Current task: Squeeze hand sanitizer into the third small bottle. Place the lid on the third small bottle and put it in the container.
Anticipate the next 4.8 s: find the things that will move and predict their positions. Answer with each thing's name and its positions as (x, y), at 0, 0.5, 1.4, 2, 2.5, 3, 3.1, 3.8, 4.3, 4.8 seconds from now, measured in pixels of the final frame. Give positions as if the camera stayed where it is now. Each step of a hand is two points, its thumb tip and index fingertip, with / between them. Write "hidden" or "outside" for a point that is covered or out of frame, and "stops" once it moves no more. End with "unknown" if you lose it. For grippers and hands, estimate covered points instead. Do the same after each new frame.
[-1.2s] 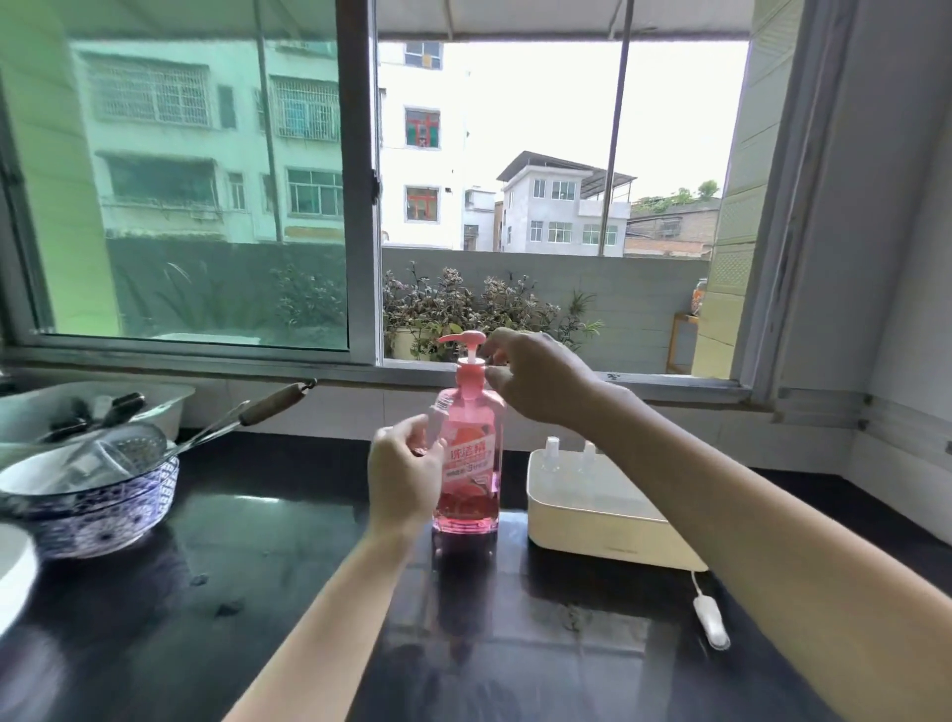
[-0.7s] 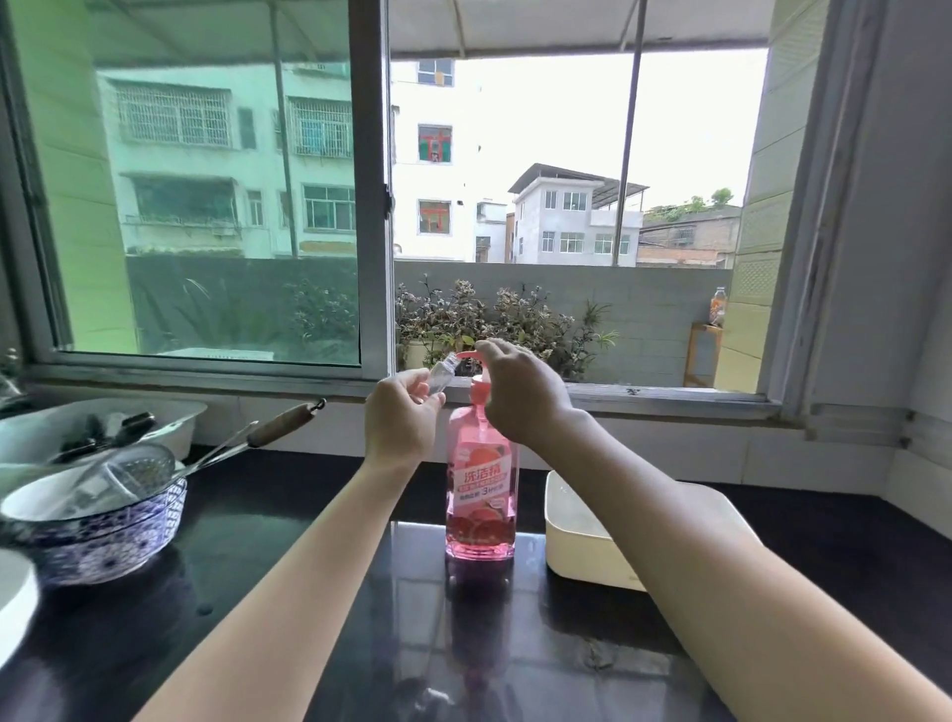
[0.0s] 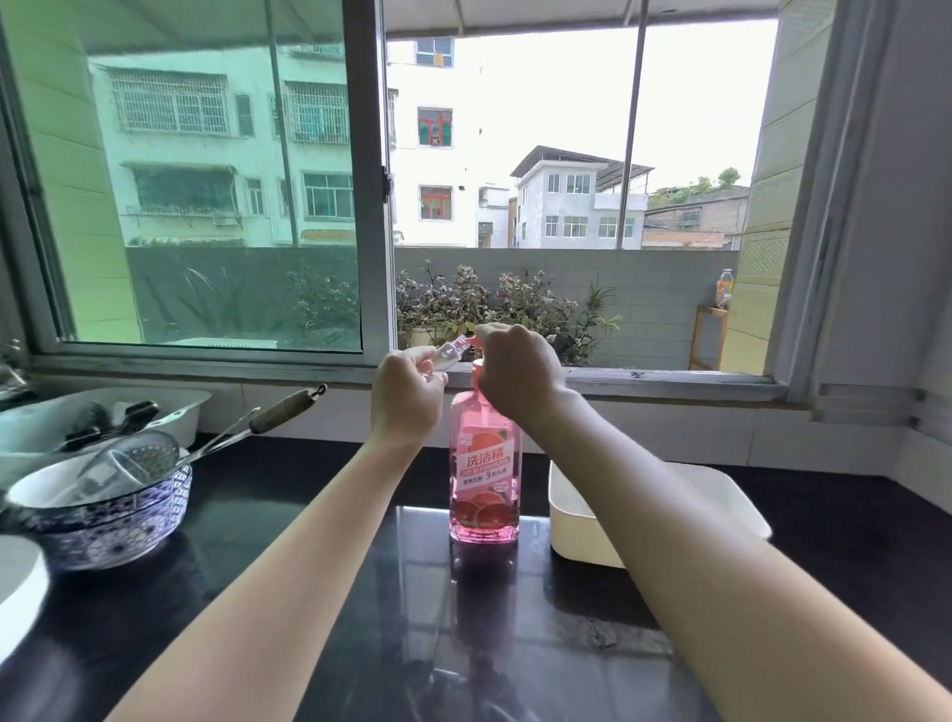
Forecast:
small clear bottle: (443, 357) (445, 355) (439, 375) (443, 368) (443, 368) (443, 365) (442, 369) (565, 539) (632, 613) (634, 614)
white spray cap with tube: hidden hidden hidden hidden hidden hidden hidden hidden (767, 653) (709, 535)
left hand: (440, 369)/(429, 342) (443, 369)/(432, 342) (445, 387)/(431, 359) (446, 378)/(432, 350) (446, 382)/(430, 353) (449, 382)/(433, 361) (451, 385)/(431, 371) (580, 566)/(572, 546) (641, 634)/(633, 631) (645, 642)/(645, 640)
right hand: (498, 355)/(488, 347) (497, 351)/(489, 345) (493, 362)/(483, 354) (491, 362)/(481, 345) (495, 362)/(483, 349) (494, 358)/(480, 338) (496, 362)/(481, 322) (592, 510)/(581, 496) (781, 628)/(724, 643) (677, 537)/(689, 541)

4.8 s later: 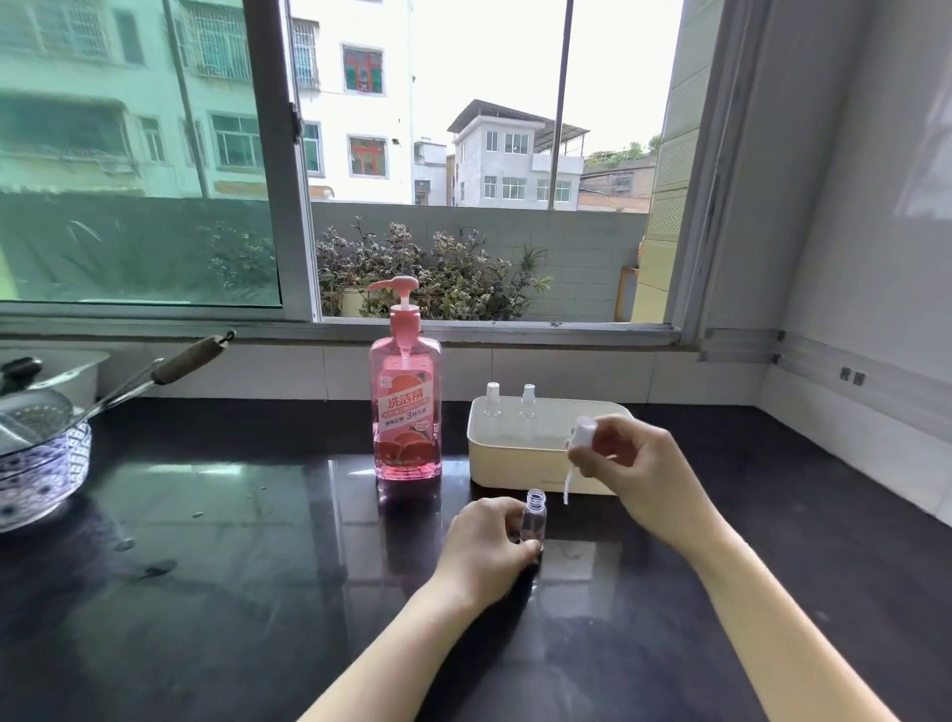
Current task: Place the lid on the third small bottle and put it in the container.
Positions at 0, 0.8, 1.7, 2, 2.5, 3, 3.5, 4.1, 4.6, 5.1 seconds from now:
small clear bottle: (534, 521) (533, 523) (535, 527) (536, 525) (534, 530) (535, 528) (536, 532) (535, 526) (561, 404) (557, 424)
white spray cap with tube: (582, 438) (575, 452) (540, 482) (538, 494) (536, 497) (537, 495) (539, 489) (538, 483) (571, 369) (558, 400)
left hand: (542, 542)/(542, 540) (539, 542)/(538, 541) (541, 541)/(540, 546) (539, 539)/(523, 552) (541, 537)/(532, 548) (541, 538)/(529, 544) (543, 538)/(529, 537) (542, 538)/(527, 542) (505, 480)/(485, 451) (512, 481)/(494, 444)
right hand: (567, 451)/(577, 454) (562, 465)/(562, 452) (539, 489)/(525, 478) (523, 490)/(564, 497) (530, 497)/(562, 500) (529, 498)/(560, 502) (532, 504)/(544, 499) (518, 505)/(551, 504) (555, 372)/(576, 391) (549, 406)/(564, 412)

